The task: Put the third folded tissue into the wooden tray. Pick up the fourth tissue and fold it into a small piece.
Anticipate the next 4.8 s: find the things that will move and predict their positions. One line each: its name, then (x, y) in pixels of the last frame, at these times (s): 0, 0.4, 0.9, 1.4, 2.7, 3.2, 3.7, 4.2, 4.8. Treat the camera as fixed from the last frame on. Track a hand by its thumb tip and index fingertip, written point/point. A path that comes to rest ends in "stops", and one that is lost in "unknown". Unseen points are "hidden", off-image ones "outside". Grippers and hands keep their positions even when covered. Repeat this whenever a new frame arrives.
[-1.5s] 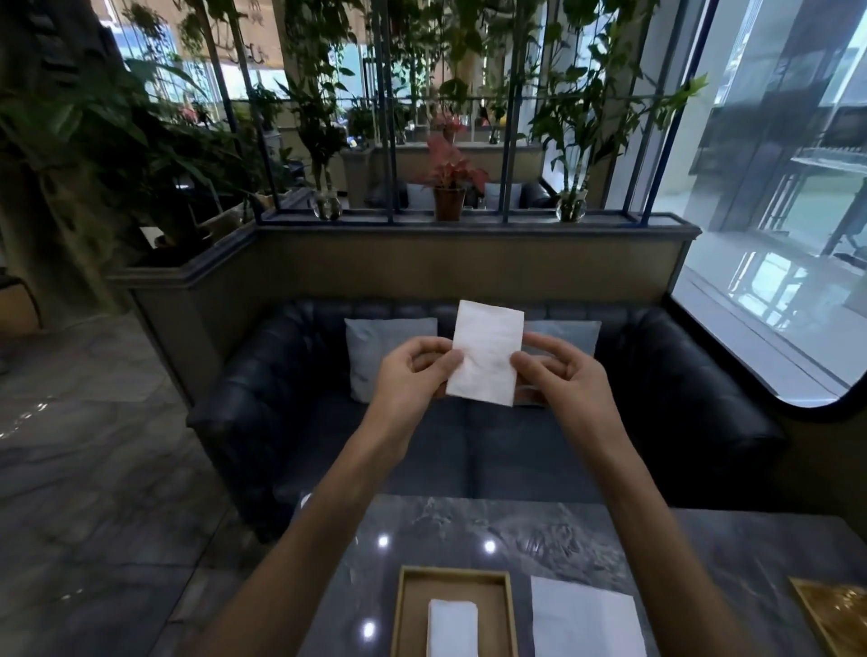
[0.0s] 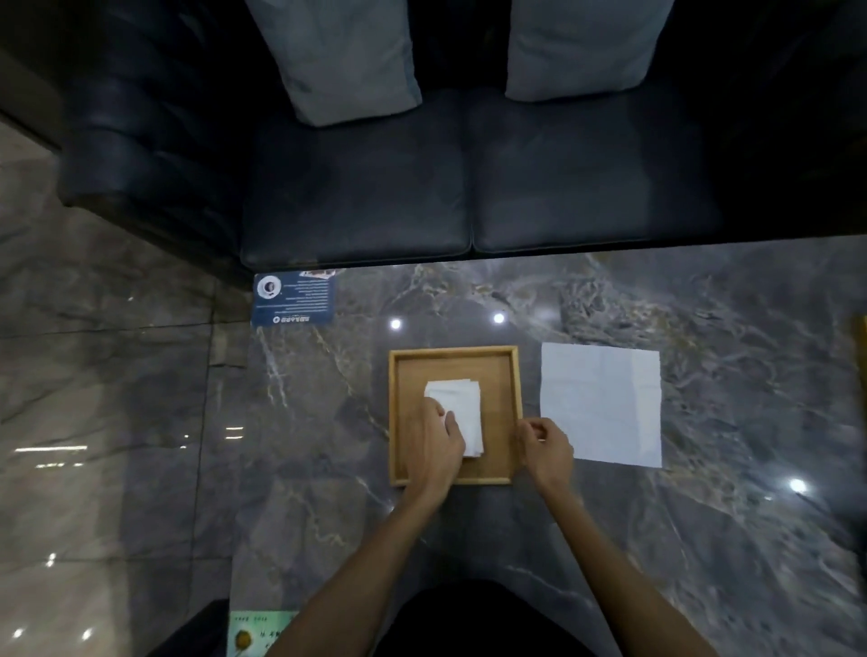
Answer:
white paper tissue: (601, 404) (610, 402) (617, 405) (547, 389) hidden hidden hidden hidden hidden
left hand: (447, 411)/(443, 411) (584, 362)/(581, 353) (583, 361)/(587, 362) (520, 357)/(526, 347) unknown
right hand: (523, 425)/(519, 430) (602, 461)/(595, 489) (610, 452)/(602, 466) (578, 399)/(560, 396) unknown

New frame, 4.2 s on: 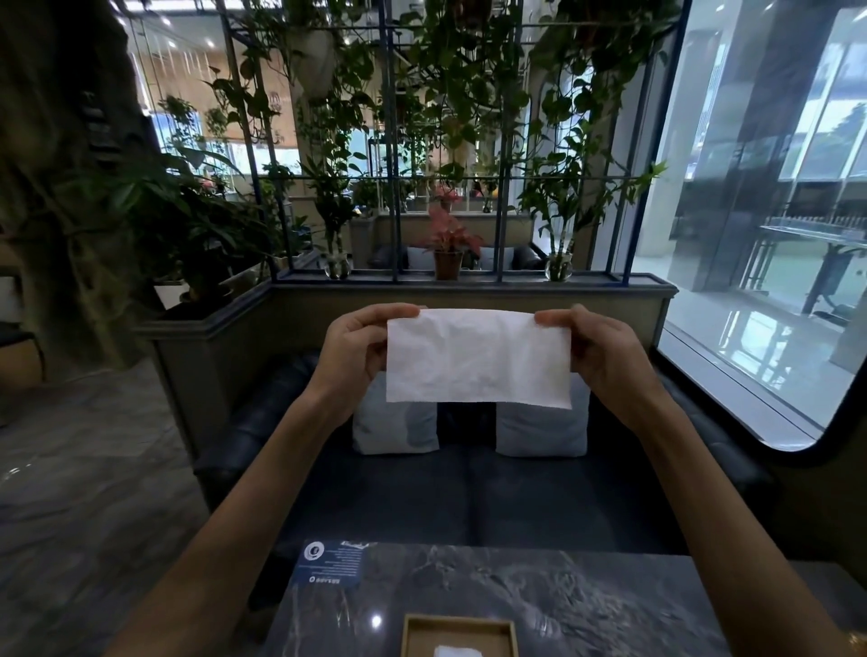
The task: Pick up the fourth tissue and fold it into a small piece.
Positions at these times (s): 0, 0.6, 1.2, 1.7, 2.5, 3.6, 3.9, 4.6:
white paper tissue: (478, 356) (500, 361) (491, 305) (496, 334) (484, 347) (502, 342) (501, 331) (462, 357)
left hand: (390, 332)/(420, 316) (495, 312)/(495, 315) (453, 267)/(456, 268) (476, 291)/(460, 257) (450, 283)/(451, 274) (475, 347)/(488, 346) (461, 319)/(478, 322) (433, 355)/(435, 351)
right hand: (569, 317)/(535, 322) (524, 269)/(504, 222) (533, 279)/(538, 234) (526, 293)/(525, 259) (508, 369)/(508, 305) (525, 330)/(521, 324) (529, 308)/(521, 302) (479, 360)/(471, 352)

